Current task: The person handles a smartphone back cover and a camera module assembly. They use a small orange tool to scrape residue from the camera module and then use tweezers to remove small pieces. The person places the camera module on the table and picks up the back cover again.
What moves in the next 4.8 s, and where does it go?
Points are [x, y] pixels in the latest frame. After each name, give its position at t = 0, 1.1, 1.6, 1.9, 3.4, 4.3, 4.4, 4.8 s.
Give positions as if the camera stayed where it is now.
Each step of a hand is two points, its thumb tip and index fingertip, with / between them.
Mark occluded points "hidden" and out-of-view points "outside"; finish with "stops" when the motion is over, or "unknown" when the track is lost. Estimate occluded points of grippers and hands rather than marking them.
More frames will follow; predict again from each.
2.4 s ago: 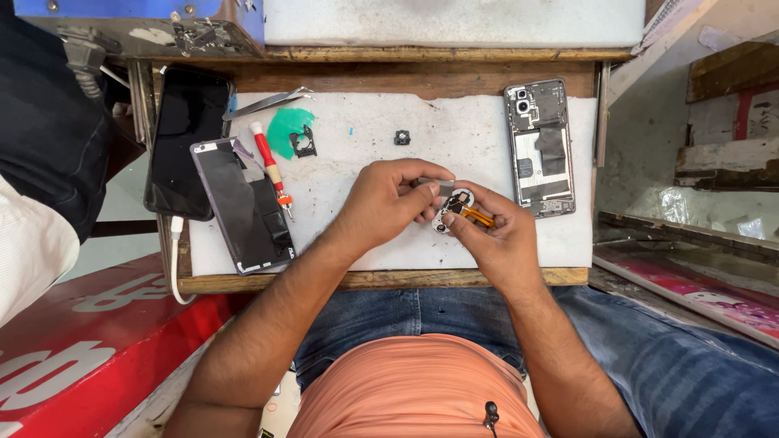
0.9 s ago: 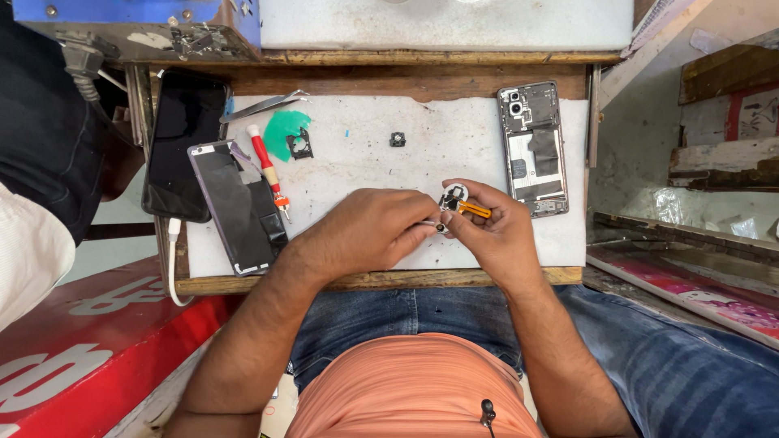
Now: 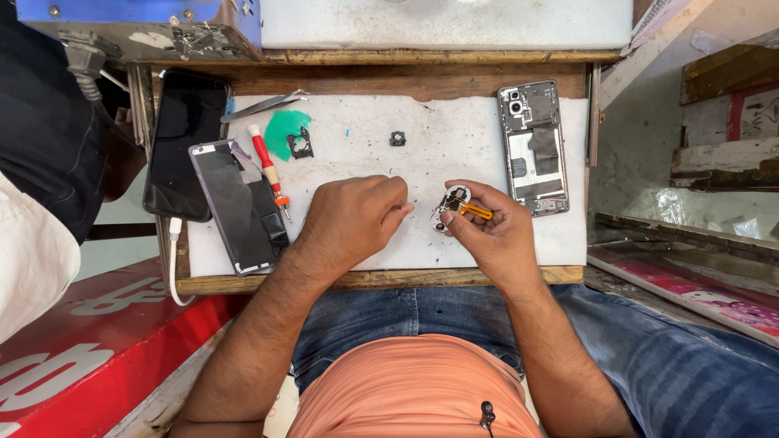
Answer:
thin metal scraper blade: [403, 208] [432, 192] [426, 193] [425, 189] [427, 177] [390, 178] [391, 177] [411, 191]
left hand: [412, 208]/[398, 201] [436, 194]/[440, 180] [435, 199]/[438, 190] [435, 195]/[439, 187] [436, 204]/[430, 196] [398, 184]/[391, 179] [399, 183]/[392, 178] [423, 192]/[414, 183]

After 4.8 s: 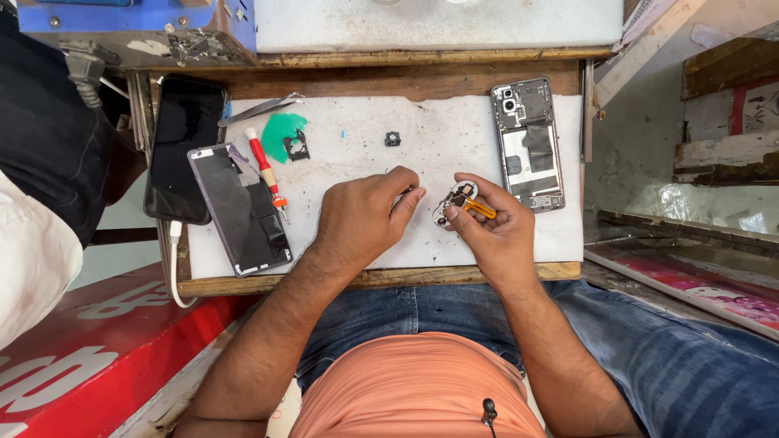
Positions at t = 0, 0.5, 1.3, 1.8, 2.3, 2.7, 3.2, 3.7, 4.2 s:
thin metal scraper blade: [408, 192] [434, 195] [441, 193] [445, 191] [438, 195] [433, 184] [436, 185] [439, 185] [409, 166]
left hand: [419, 193]/[411, 184] [441, 200]/[443, 183] [439, 205]/[442, 185] [441, 194]/[445, 190] [444, 202]/[453, 197] [439, 200]/[441, 185] [438, 202]/[435, 197] [444, 208]/[441, 198] [416, 188]/[415, 177]

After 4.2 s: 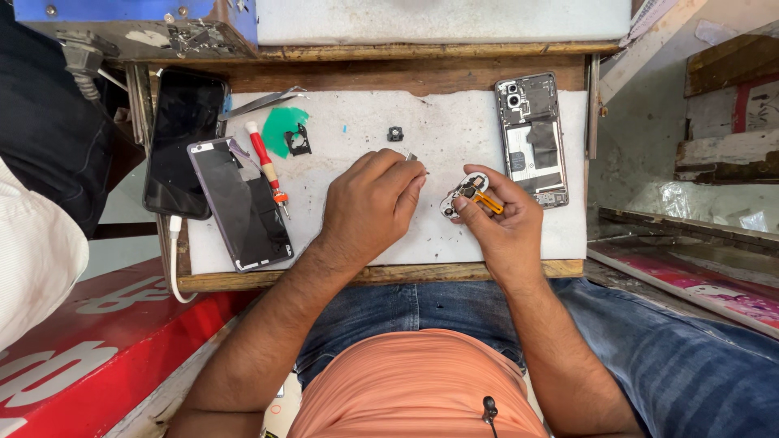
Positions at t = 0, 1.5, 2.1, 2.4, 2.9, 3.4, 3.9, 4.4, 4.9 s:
thin metal scraper blade: [414, 162] [437, 185] [441, 184] [438, 191] [448, 190] [451, 184] [447, 184] [434, 175] [431, 174]
left hand: [420, 184]/[419, 173] [433, 192]/[440, 179] [435, 192]/[438, 180] [441, 201]/[440, 188] [442, 201]/[446, 183] [447, 191]/[451, 178] [448, 192]/[452, 186] [437, 188]/[447, 170] [440, 207]/[435, 192]

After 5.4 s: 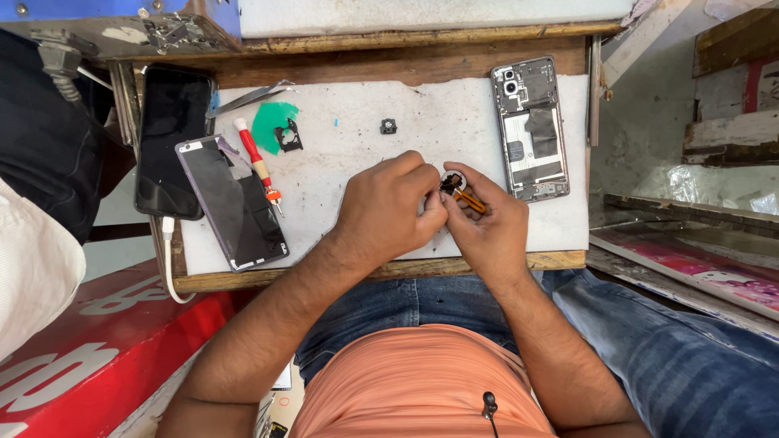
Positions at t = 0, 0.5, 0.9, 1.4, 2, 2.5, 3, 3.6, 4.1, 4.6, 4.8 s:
thin metal scraper blade: [425, 165] [421, 164] [431, 178] [440, 178] [430, 186] [427, 185] [423, 188] hidden hidden hidden hidden
left hand: [436, 195]/[430, 186] [420, 178]/[429, 149] [436, 184]/[441, 160] [437, 179]/[446, 166] [432, 187]/[439, 177] [426, 185]/[431, 177] [437, 190]/[434, 180] [441, 196]/[434, 180] [420, 167]/[421, 154] [442, 189]/[437, 179] [440, 192]/[437, 179]

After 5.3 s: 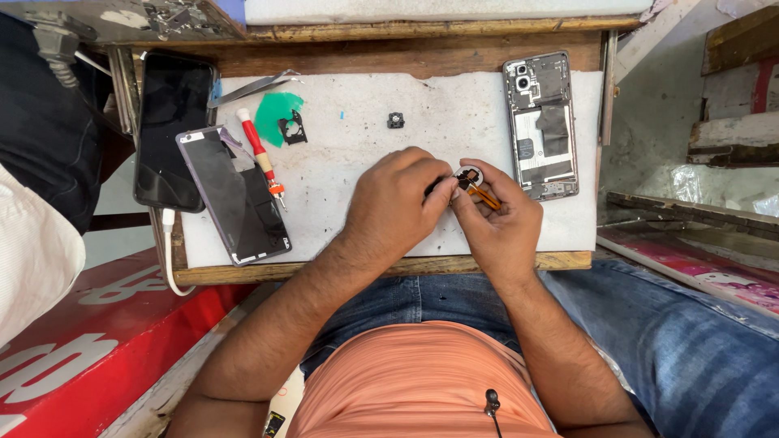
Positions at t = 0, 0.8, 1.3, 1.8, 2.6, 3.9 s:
left hand: [449, 183]/[443, 173] [440, 181]/[435, 175] [426, 170]/[436, 142] [435, 174]/[442, 157] [440, 174]/[442, 157] [436, 192]/[431, 185]

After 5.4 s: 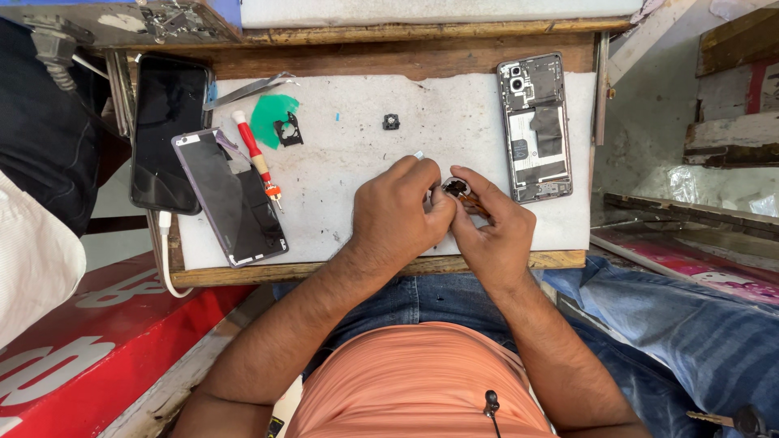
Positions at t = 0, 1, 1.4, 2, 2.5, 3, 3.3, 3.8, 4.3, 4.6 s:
thin metal scraper blade: [419, 156] [418, 156] [424, 164] [432, 177] [413, 152] [413, 154] [412, 153] [413, 155] [416, 152] [418, 151]
left hand: [435, 192]/[430, 189] [446, 189]/[440, 182] [432, 183]/[427, 178] [443, 179]/[447, 167] [450, 176]/[449, 173] [446, 182]/[448, 173] [446, 178]/[448, 169] [433, 190]/[434, 182] stops

